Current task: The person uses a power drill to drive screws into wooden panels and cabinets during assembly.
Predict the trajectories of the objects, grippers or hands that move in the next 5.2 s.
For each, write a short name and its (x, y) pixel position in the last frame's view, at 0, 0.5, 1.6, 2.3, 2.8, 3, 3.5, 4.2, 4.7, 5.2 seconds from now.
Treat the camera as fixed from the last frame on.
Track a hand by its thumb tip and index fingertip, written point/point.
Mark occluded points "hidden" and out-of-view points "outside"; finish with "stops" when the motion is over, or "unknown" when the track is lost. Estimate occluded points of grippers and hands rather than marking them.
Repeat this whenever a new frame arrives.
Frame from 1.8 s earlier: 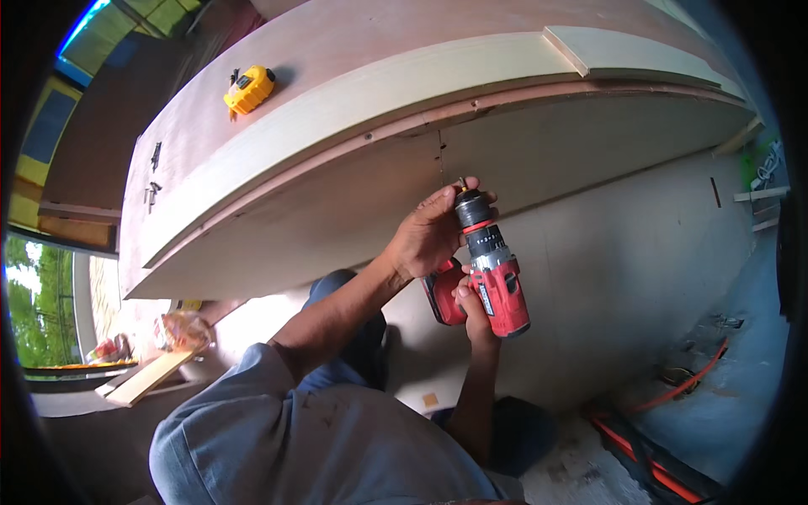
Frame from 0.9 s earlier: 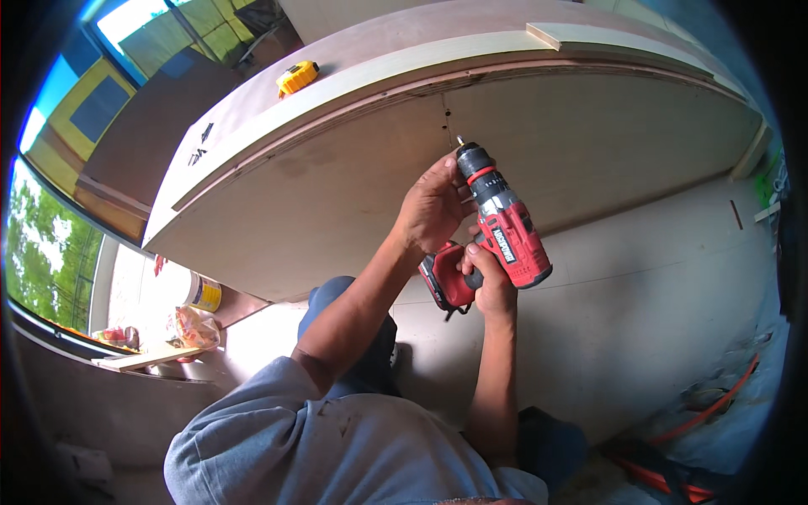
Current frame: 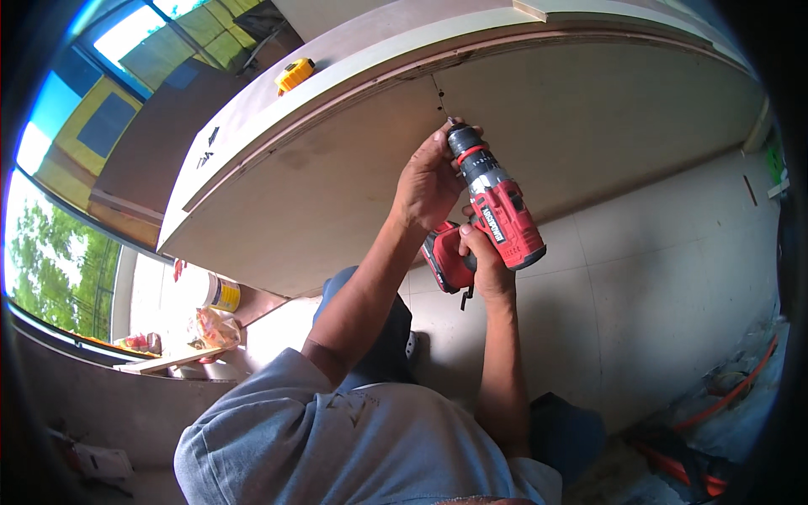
red cordless drill: (499, 212) (498, 208) (495, 209) (501, 211) (499, 223) (501, 224) (537, 240) (497, 285) stops
left hand: (438, 132)/(461, 127) (440, 120)/(467, 121) (453, 132)/(493, 154) (457, 108)/(471, 113) (446, 110)/(462, 114) (444, 110)/(459, 113) (455, 122)/(464, 130) (473, 244)/(475, 249) (476, 234)/(480, 237) (477, 231)/(482, 234)
right hand: (468, 229)/(469, 213) (465, 223)/(471, 211) (463, 228)/(467, 217) (466, 230)/(475, 217) (464, 235)/(471, 227) (465, 236)/(472, 225) (505, 259)/(506, 237) (478, 291)/(477, 288) (474, 282)/(471, 279) (476, 280)/(472, 277)

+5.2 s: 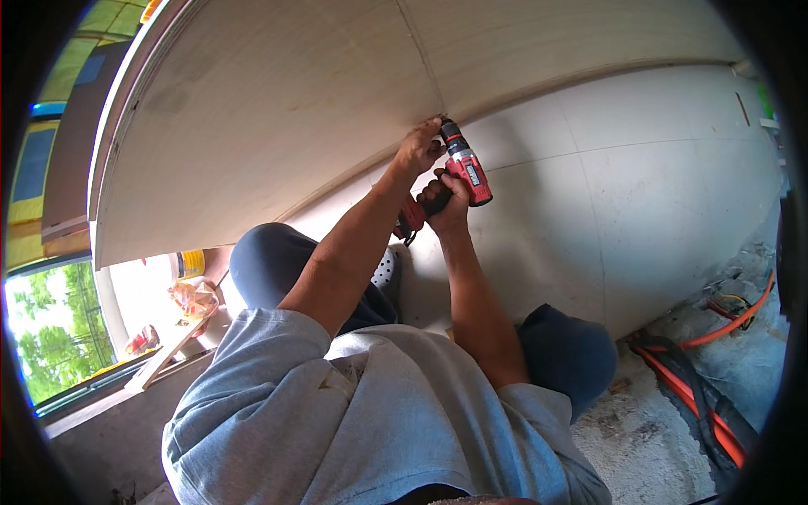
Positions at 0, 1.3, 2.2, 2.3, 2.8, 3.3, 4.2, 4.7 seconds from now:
red cordless drill: (467, 172) (469, 179) (473, 191) (473, 191) (478, 175) stops
left hand: (436, 117)/(442, 120) (436, 119)/(440, 127) (446, 116)/(449, 120) (444, 114)/(448, 119) (431, 128)/(435, 135) (452, 116)/(449, 126) (453, 125)/(446, 138) (440, 124)/(441, 128)
right hand: (444, 176)/(438, 172) (444, 182)/(440, 182) (449, 190)/(445, 190) (451, 192)/(446, 190) (458, 185)/(450, 179) (456, 176)/(448, 171) (460, 175)/(454, 176) (463, 178)/(459, 180)

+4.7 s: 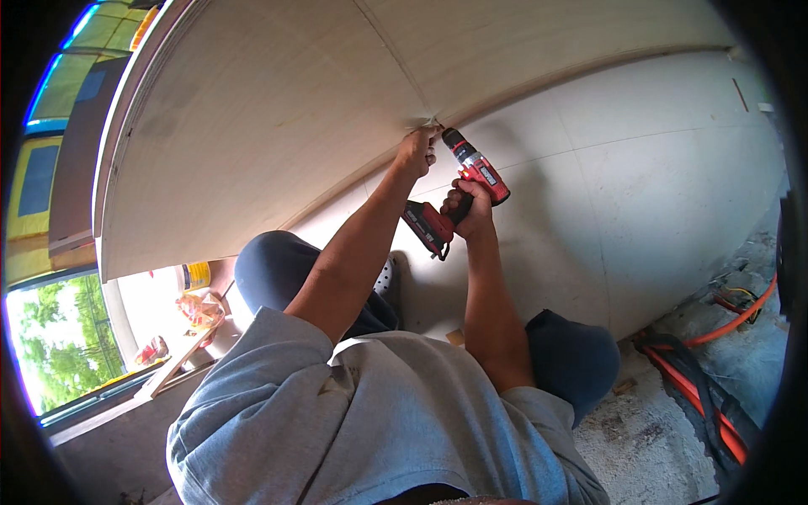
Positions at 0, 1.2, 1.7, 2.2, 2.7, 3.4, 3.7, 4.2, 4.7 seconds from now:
red cordless drill: (480, 174) (489, 182) (532, 76) (463, 48) (469, 42) (450, 45) (474, 43) (493, 54) (508, 66)
left hand: (437, 127)/(438, 132) (438, 123)/(443, 129) (392, 10)/(408, 29) outside outside outside/(404, 5) outside outside outside
right hand: (462, 182)/(458, 184) (477, 199)/(468, 195) (484, 112)/(480, 84) (414, 85)/(415, 64) (417, 81)/(421, 57) (406, 87)/(412, 83) (421, 85)/(427, 80) (436, 95)/(437, 84) (448, 107)/(451, 88)

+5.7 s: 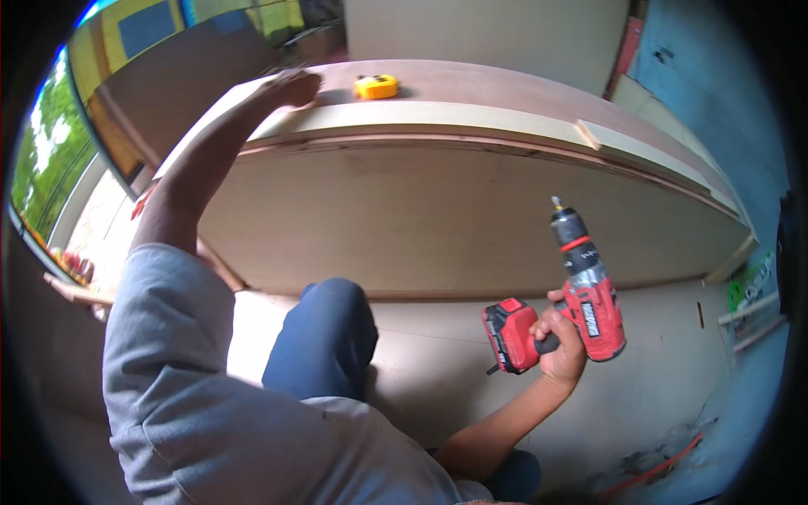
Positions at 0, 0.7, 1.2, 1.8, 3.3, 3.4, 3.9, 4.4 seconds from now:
red cordless drill: (590, 307) (589, 333) (657, 282) (700, 166) (683, 218) (691, 220) (718, 265) (748, 299)
left hand: (318, 88)/(308, 88) (449, 160)/(452, 97) (453, 165)/(455, 123) (417, 207)/(410, 171) (365, 211)/(367, 178) (364, 216)/(364, 185) (454, 209)/(445, 179) (474, 205)/(454, 170)
right hand: (555, 312)/(556, 292) (554, 331)/(559, 316) (627, 285)/(617, 277) (653, 182)/(642, 200) (669, 224)/(666, 228) (674, 223)/(671, 227) (706, 267)/(704, 271) (738, 298)/(737, 301)

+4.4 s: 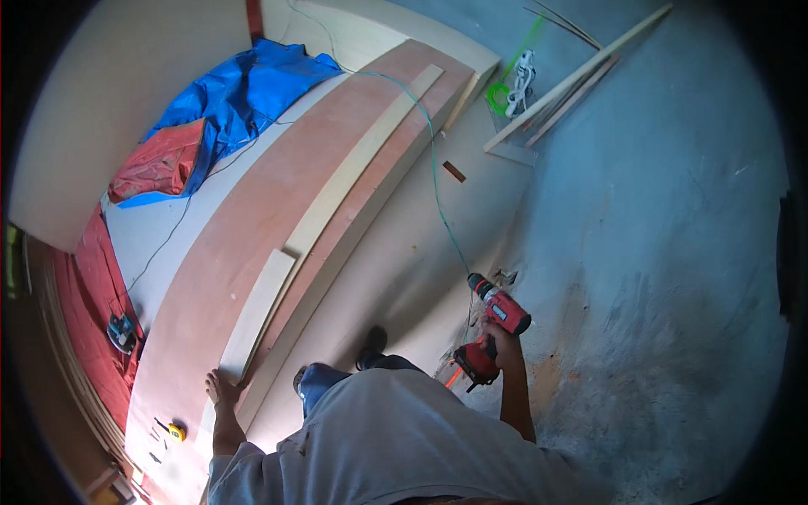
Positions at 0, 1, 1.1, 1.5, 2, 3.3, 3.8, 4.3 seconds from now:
red cordless drill: (501, 311) (527, 206) (544, 210) (585, 208) (538, 145) (536, 89) (456, 57) (410, 72)
left hand: (247, 385)/(213, 370) (343, 212)/(323, 186) (341, 216)/(325, 190) (339, 214)/(323, 191) (391, 156)/(376, 145) outside (512, 31)/(504, 26) (501, 77)/(494, 81)
right hand: (485, 324)/(485, 322) (519, 231)/(528, 221) (533, 233)/(543, 224) (572, 226)/(577, 229) (535, 163)/(539, 156) (535, 103)/(536, 101) (462, 67)/(452, 58) (413, 82)/(402, 77)

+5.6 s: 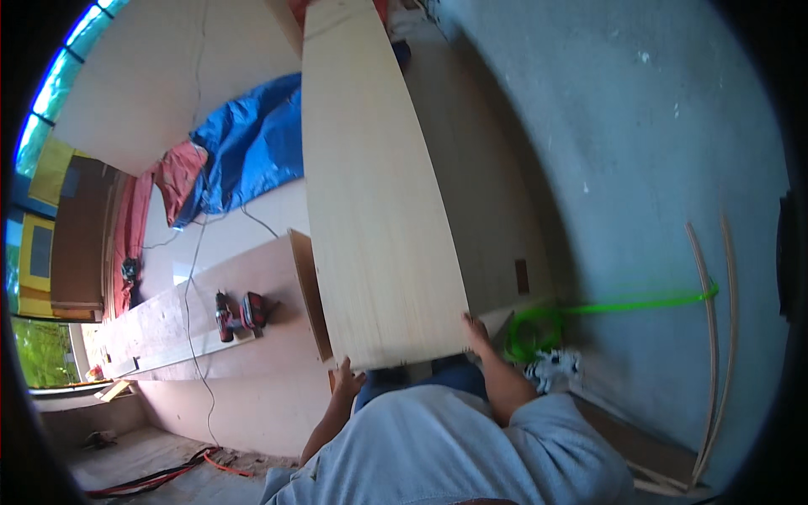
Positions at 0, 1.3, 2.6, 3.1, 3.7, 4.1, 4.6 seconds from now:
long cream wooden cabinet: (372, 189) (420, 180) (386, 156) (394, 66) stops
left hand: (366, 374)/(349, 357) (397, 329)/(401, 326) (342, 406)/(354, 397) (304, 400)/(316, 392) (270, 363)/(285, 376) (259, 352)/(267, 369) (255, 356)/(260, 370)
right hand: (463, 313)/(464, 316) (516, 253)/(514, 261) (351, 268)/(357, 276) (306, 261)/(316, 270) (272, 224)/(281, 216) (282, 230)/(300, 231) (276, 235)/(293, 235)

